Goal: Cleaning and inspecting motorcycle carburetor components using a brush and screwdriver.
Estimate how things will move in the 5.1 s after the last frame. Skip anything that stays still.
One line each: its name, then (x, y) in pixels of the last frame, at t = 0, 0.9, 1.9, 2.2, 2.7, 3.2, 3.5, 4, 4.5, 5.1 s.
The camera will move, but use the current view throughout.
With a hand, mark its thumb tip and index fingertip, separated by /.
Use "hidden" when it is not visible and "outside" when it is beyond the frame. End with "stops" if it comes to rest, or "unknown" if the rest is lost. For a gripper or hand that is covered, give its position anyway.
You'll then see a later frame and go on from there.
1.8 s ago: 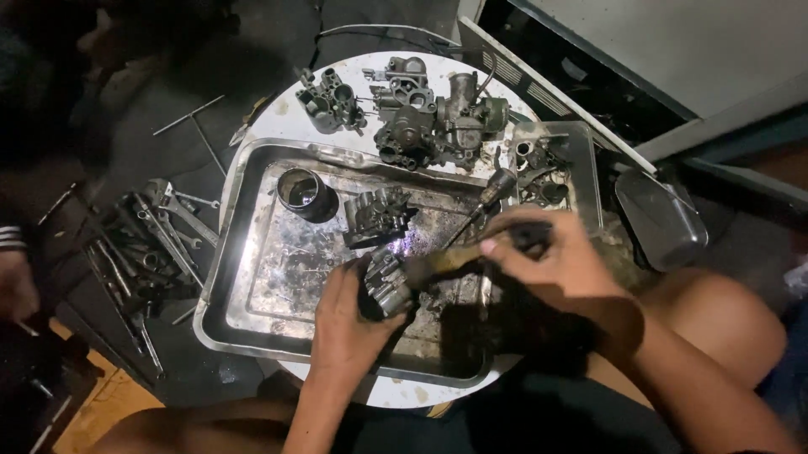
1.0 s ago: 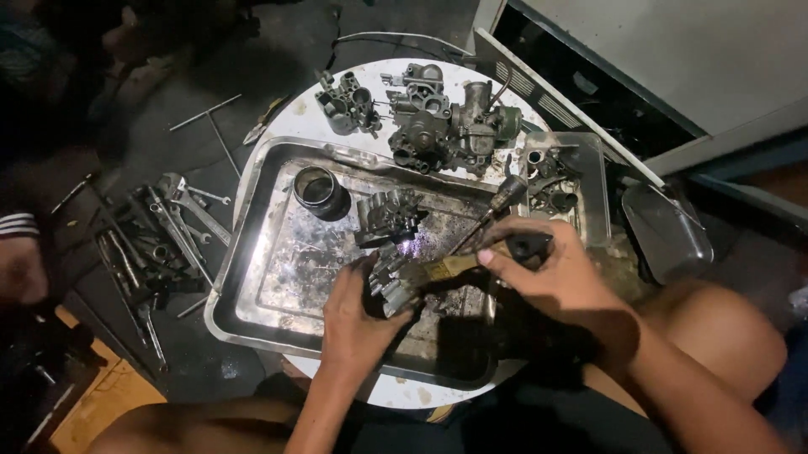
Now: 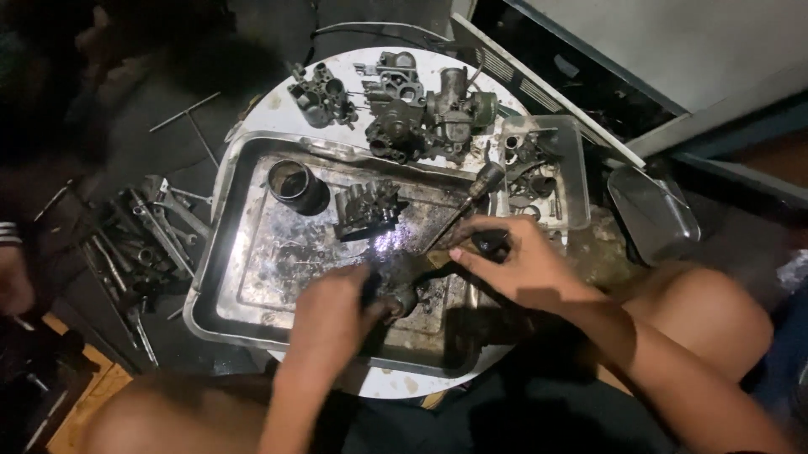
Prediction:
wooden-handled paintbrush: (454, 253) (434, 242) (420, 314) (419, 312) (435, 255) (465, 236) (475, 230) (457, 266) (448, 291) (469, 279)
silver carburetor body with float bowl: (393, 285) (386, 291) (381, 287) (383, 288) (393, 291) (379, 291) (389, 274) (380, 312) (372, 305) (378, 295)
left hand: (377, 317)/(371, 284) (356, 289)/(360, 283) (359, 290)/(366, 291) (364, 289)/(375, 279) (369, 290)/(371, 283) (336, 276)/(341, 269) (339, 270)/(349, 267) (339, 274)/(349, 279) (332, 269)/(341, 273) (341, 268)/(346, 269)
right hand: (460, 264)/(454, 249) (446, 254)/(444, 244) (433, 334)/(411, 327) (460, 329)/(401, 330) (447, 257)/(439, 247) (474, 236)/(475, 226) (485, 239)/(482, 228) (476, 270)/(468, 265) (455, 303)/(455, 293) (476, 283)/(475, 283)

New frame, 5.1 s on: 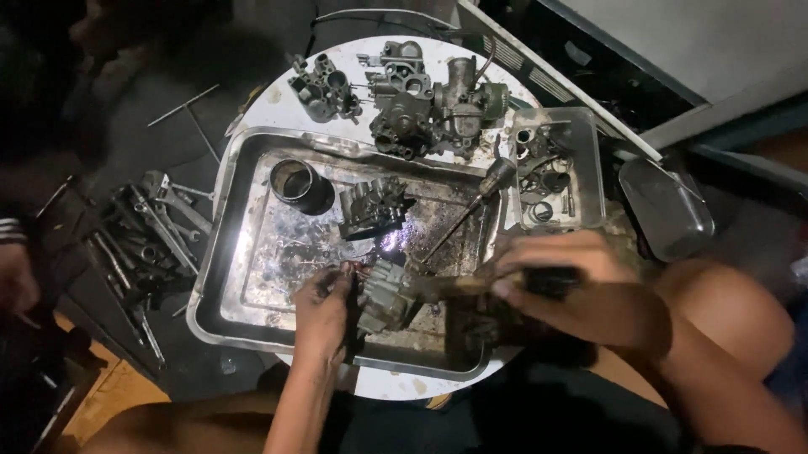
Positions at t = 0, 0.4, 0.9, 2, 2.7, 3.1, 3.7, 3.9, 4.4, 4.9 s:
wooden-handled paintbrush: (486, 285) (475, 302) (453, 341) (455, 293) (436, 282) (421, 297) (420, 305) (422, 292) (425, 289) (419, 277)
silver carburetor body with float bowl: (386, 295) (386, 286) (380, 288) (376, 277) (359, 282) stops
left hand: (349, 267)/(354, 268) (351, 275)/(344, 272) (350, 279)/(357, 277) (329, 285)/(328, 280) (338, 313)/(344, 265) (347, 311)/(341, 267) (341, 314)/(341, 260) (338, 315)/(342, 262) (334, 311)/(338, 264) (346, 319)/(339, 274)
right hand: (494, 290)/(492, 289) (486, 299)/(480, 297) (471, 369)/(451, 346) (468, 310)/(455, 297) (438, 282)/(435, 277) (428, 300)/(427, 293) (422, 306)/(415, 296) (433, 308)/(427, 291) (440, 315)/(422, 297) (434, 293)/(427, 290)

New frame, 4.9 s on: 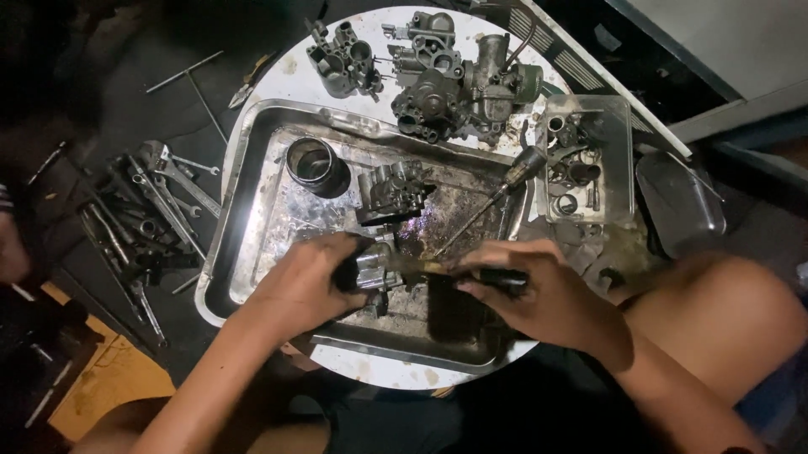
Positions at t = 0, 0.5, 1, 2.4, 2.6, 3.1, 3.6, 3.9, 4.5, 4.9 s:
wooden-handled paintbrush: (449, 271) (458, 254) (455, 266) (474, 252) (465, 254) (462, 269) (462, 257) (462, 258) (478, 239) (478, 240)
left hand: (363, 309)/(355, 262) (366, 303)/(362, 248) (366, 296)/(367, 251) (390, 292)/(373, 244) (386, 292)/(370, 242) (389, 293)/(370, 245) (392, 290)/(371, 246) (389, 292)/(372, 244) (392, 284)/(368, 236) (389, 286)/(356, 235)
right hand: (466, 288)/(457, 285) (463, 265)/(458, 256) (466, 272)/(470, 254) (470, 250)/(487, 235) (472, 257)/(486, 246) (467, 262)/(473, 259) (463, 253)/(464, 249) (462, 254)/(462, 253) (482, 242)/(481, 240) (481, 244)/(478, 241)

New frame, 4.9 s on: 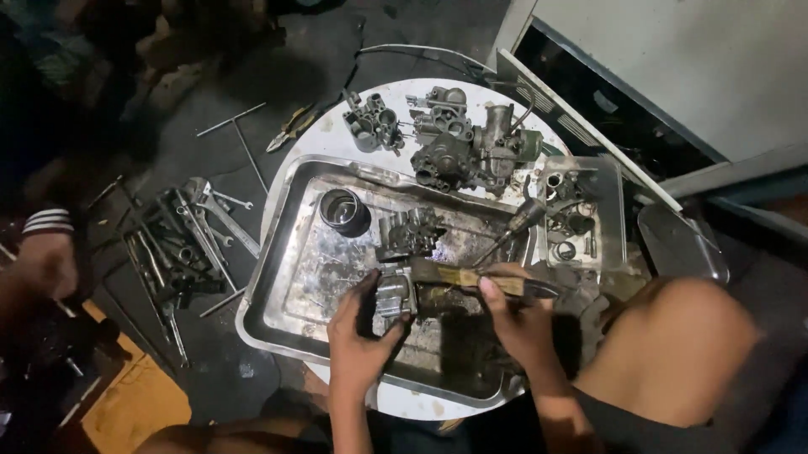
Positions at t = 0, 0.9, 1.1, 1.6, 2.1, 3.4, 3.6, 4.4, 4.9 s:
wooden-handled paintbrush: (482, 280) (477, 300) (452, 293) (470, 271) (438, 283) (476, 281) (464, 284) (516, 272) (504, 266)
silver carburetor body with float bowl: (395, 294) (395, 299) (397, 305) (397, 292) (397, 302) (398, 301) (398, 302) (419, 291) (428, 294)
left hand: (403, 317)/(376, 270) (404, 323)/(388, 282) (402, 321)/(382, 275) (403, 320)/(383, 278) (408, 320)/(385, 287) (412, 322)/(385, 279) (415, 320)/(388, 277) (418, 320)/(391, 293) (428, 319)/(420, 287)
right hand: (485, 284)/(482, 281) (469, 300)/(472, 290) (449, 285)/(456, 275) (463, 266)/(472, 261) (437, 278)/(443, 270) (477, 276)/(482, 271) (465, 283)/(472, 274) (518, 276)/(528, 261) (505, 272)/(507, 260)

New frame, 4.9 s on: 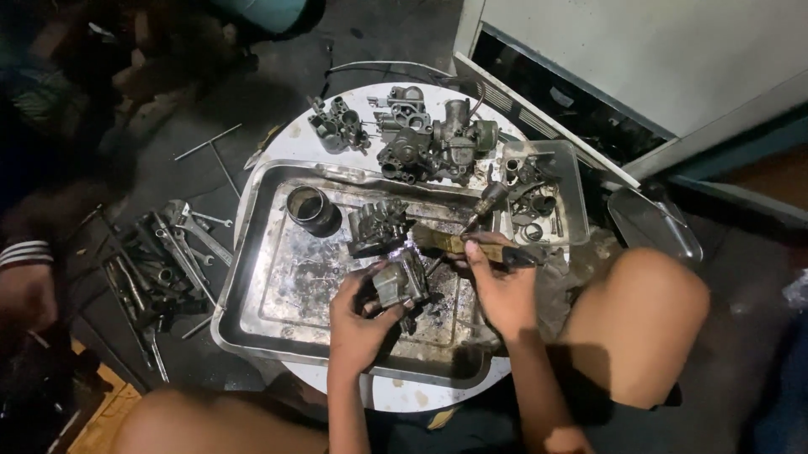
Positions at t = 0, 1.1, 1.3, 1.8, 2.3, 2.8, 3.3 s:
wooden-handled paintbrush: (470, 247) (510, 250) (478, 276) (477, 262) (431, 290) (448, 268) (470, 239)
left hand: (402, 307)/(391, 277) (420, 317)/(399, 271) (412, 314)/(388, 272) stops
right hand: (470, 251)/(473, 241) (511, 249)/(529, 245) (475, 269)/(485, 262) (472, 265)/(476, 253) (434, 298)/(427, 293) (454, 268)/(455, 269) (465, 250)/(460, 247)

